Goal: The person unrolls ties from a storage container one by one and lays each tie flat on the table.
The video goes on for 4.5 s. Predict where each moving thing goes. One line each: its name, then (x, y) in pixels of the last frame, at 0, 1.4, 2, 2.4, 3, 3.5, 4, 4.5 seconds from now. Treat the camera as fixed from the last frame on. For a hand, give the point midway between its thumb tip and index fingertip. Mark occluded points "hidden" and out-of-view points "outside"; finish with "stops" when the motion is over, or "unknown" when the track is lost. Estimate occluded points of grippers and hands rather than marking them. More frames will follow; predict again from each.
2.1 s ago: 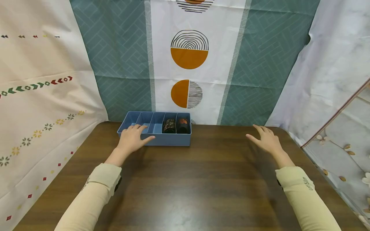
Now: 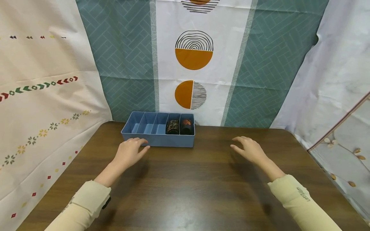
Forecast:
left hand: (146, 146) (141, 134) (148, 124) (150, 123) (153, 125) stops
right hand: (231, 143) (198, 144) (187, 144) (180, 147) (174, 145) (168, 135) (169, 128) (168, 129)

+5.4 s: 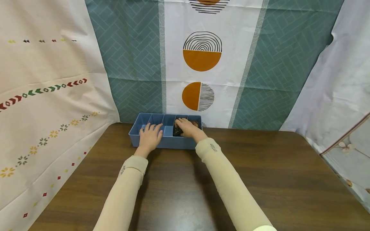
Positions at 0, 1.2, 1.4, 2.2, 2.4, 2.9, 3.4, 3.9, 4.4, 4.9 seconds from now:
dark floral patterned tie: (178, 130) (178, 130) (178, 130) (178, 128) (178, 128) (179, 126) (181, 125) (184, 127) (186, 131) (191, 137)
right hand: (177, 132) (176, 132) (175, 132) (175, 129) (175, 128) (176, 125) (178, 122) (183, 123) (185, 128) (189, 135)

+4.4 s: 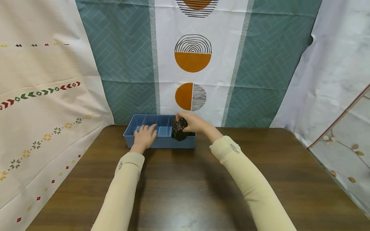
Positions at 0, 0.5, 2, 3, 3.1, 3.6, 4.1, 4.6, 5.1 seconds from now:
dark floral patterned tie: (179, 129) (184, 135) (196, 151) (196, 158) (196, 158) (197, 159) (195, 159) stops
left hand: (154, 128) (155, 128) (174, 141) (191, 153) (190, 153) (189, 153) (187, 155) (183, 157) (187, 160)
right hand: (178, 127) (182, 133) (196, 150) (195, 155) stops

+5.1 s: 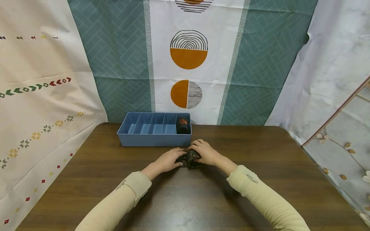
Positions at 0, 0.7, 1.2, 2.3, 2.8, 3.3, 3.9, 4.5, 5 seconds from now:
dark floral patterned tie: (188, 159) (189, 160) (187, 161) (185, 163) (183, 163) (181, 164) (182, 164) stops
left hand: (183, 159) (182, 161) (178, 163) (174, 164) (171, 165) (169, 165) (177, 164) (181, 166) (182, 167)
right hand: (189, 155) (190, 157) (191, 158) (190, 158) (193, 159) (192, 160) stops

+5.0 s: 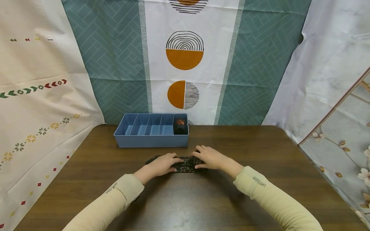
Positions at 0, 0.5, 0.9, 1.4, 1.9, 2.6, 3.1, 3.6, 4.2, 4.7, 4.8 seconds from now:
left hand: (179, 167) (179, 167) (179, 167) (178, 167) (176, 168) (173, 168) (171, 168) (169, 168) (176, 167) (192, 167) (193, 168)
right hand: (191, 162) (195, 163) (195, 161) (198, 162) (199, 162) (201, 163) stops

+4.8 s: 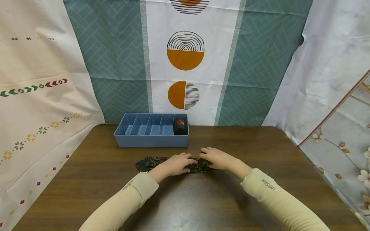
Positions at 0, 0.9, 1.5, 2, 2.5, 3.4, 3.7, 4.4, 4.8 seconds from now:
dark floral patterned tie: (175, 165) (176, 165) (176, 165) (183, 167) (183, 167) (182, 167) (180, 167) stops
left hand: (193, 168) (192, 169) (190, 169) (188, 169) (186, 169) (184, 169) (182, 170) (180, 170) (179, 170)

